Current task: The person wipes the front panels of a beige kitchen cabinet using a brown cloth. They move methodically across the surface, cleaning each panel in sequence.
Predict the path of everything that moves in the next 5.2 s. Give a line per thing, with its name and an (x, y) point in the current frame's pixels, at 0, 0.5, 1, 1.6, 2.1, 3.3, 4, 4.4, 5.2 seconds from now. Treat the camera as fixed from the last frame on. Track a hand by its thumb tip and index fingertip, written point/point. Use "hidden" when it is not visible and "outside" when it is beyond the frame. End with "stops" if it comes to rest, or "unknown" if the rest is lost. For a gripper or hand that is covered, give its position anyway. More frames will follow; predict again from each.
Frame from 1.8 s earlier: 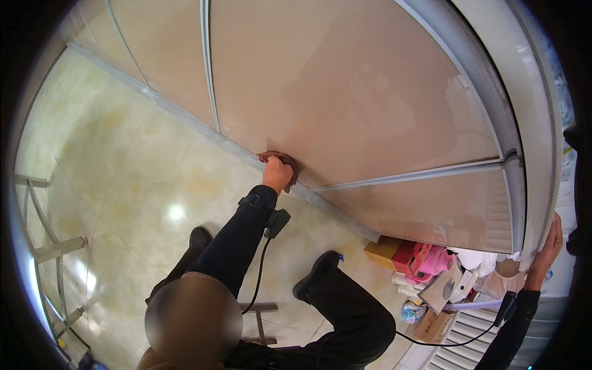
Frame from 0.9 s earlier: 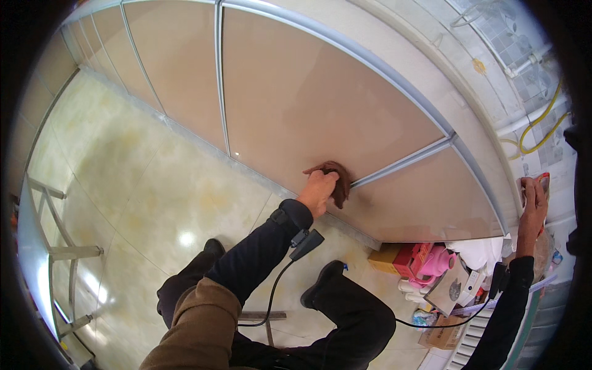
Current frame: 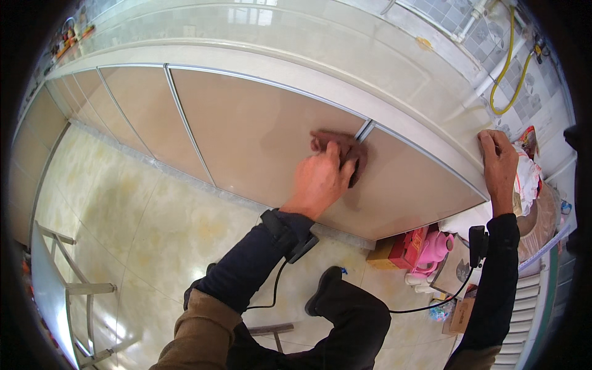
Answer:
brown cloth: (343, 152) (327, 174) (330, 125) (346, 127) (286, 145) (350, 129) (317, 125) (282, 152) (357, 119)
left hand: (349, 164)/(333, 158) (330, 183)/(320, 175) (328, 143)/(318, 132) (338, 138)/(339, 127) (293, 144)/(293, 133) (331, 132)/(342, 115) (301, 139)/(301, 119) (270, 134)/(279, 117) (349, 129)/(366, 114)

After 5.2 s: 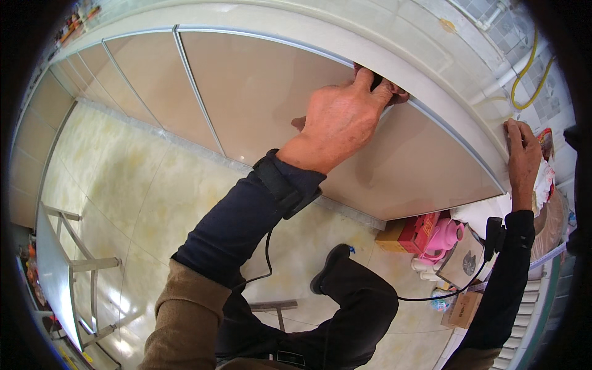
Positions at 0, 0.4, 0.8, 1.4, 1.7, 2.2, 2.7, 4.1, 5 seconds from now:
brown cloth: (381, 89) (374, 83) (302, 55) (251, 67) (280, 67) (208, 59) (316, 63) (282, 86) (231, 136)
left hand: (373, 99)/(391, 85) (353, 88)/(370, 77) (290, 63)/(314, 43) (252, 63)/(252, 31) (270, 73)/(274, 37) (203, 55)/(200, 31) (311, 86)/(319, 46) (282, 103)/(281, 86) (218, 108)/(222, 111)

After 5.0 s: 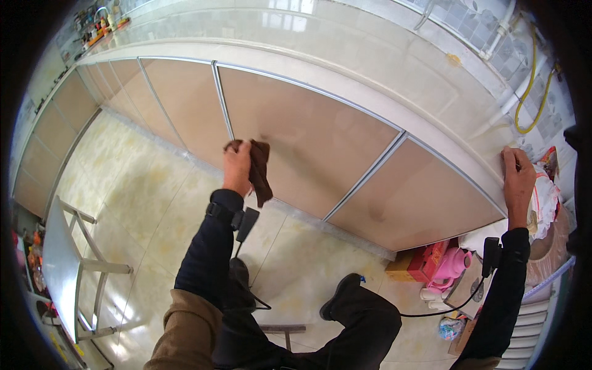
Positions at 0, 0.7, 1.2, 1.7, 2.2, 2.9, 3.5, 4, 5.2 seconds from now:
brown cloth: (256, 165) (312, 105) (280, 110) (309, 120) (314, 131) (248, 135) (343, 176) (298, 164) (326, 208)
left hand: (247, 139)/(250, 141) (325, 114)/(316, 106) (290, 119)/(282, 105) (321, 141)/(315, 134) (318, 153)/(313, 131) (265, 143)/(250, 135) (352, 187)/(344, 185) (300, 164)/(294, 159) (323, 217)/(324, 211)
right hand: (508, 149)/(507, 156) (508, 149)/(507, 155) (509, 150)/(509, 156) (510, 150)/(509, 156) (513, 152)/(512, 156) (515, 153)/(513, 158) (516, 154)/(513, 158) (519, 155)/(515, 158) (524, 156)/(519, 157)

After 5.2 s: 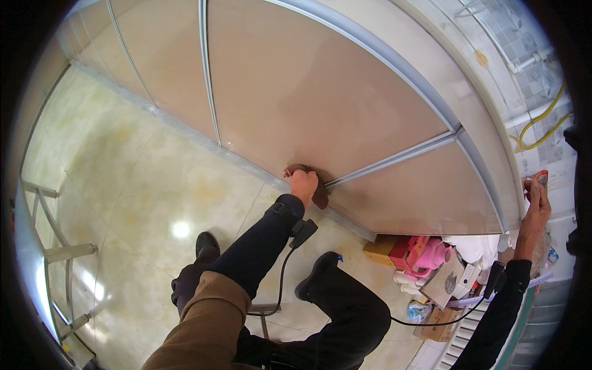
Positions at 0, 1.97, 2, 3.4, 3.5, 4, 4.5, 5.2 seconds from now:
brown cloth: (311, 181) (269, 172) (276, 176) (407, 145) (396, 145) (335, 189) (240, 172) (205, 164)
left hand: (306, 191)/(308, 184) (276, 164)/(271, 162) (282, 168)/(278, 166) (413, 148)/(401, 149) (399, 151)/(385, 158) (334, 175)/(333, 173) (238, 166)/(245, 165) (190, 151)/(205, 150)
right hand: (535, 184)/(528, 181) (543, 194)/(536, 190) (543, 194)/(536, 189) (528, 175)/(522, 178) (528, 174)/(522, 177) (526, 171)/(521, 176) (526, 178)/(523, 181) (521, 181)/(522, 177)

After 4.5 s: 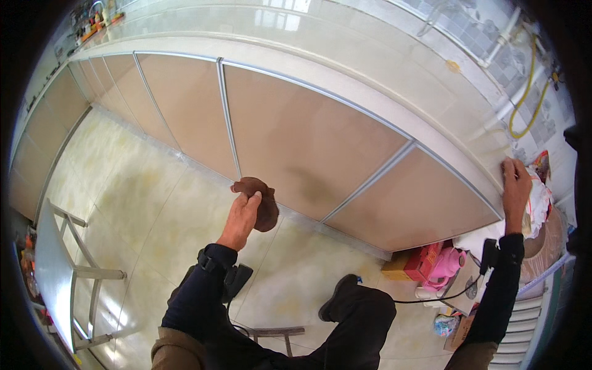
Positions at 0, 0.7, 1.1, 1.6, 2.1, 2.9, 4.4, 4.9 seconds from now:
brown cloth: (260, 200) (233, 194) (217, 196) (232, 187) (276, 181) (271, 184) (243, 191) (251, 187)
left hand: (258, 194)/(263, 195) (221, 183)/(231, 184) (208, 184)/(219, 181) (223, 173)/(233, 171) (272, 168)/(275, 164) (259, 165)/(266, 165) (237, 183)/(252, 184) (246, 188)/(261, 188)
right hand: (508, 160)/(508, 165) (507, 165)/(508, 162) (505, 161)/(504, 148) (513, 157)/(509, 151) (520, 168)/(518, 156) (513, 166)/(510, 152) (348, 191)/(352, 164) (258, 194)/(260, 172)

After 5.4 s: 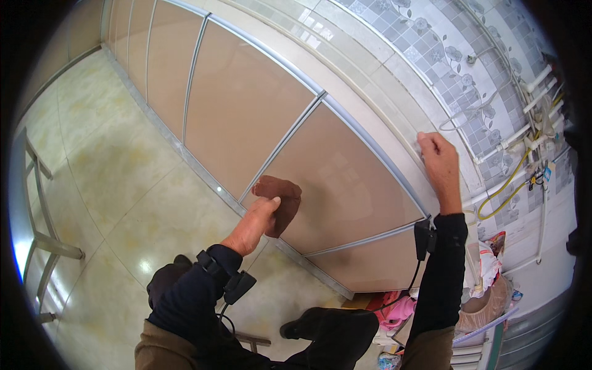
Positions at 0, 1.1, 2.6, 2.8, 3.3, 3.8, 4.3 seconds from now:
brown cloth: (280, 200) (295, 105) (274, 111) (258, 141) (272, 130) (259, 140) (248, 162)
left hand: (275, 200)/(286, 201) (328, 125)/(320, 116) (299, 121)/(290, 116) (278, 143)/(272, 149) (296, 135)/(289, 135) (277, 145)/(273, 154) (261, 161)/(263, 170)
right hand: (422, 134)/(424, 139) (405, 130)/(413, 140) (408, 131)/(418, 141) (407, 131)/(418, 140) (408, 131)/(418, 140) (411, 133)/(420, 142) (418, 133)/(424, 142)

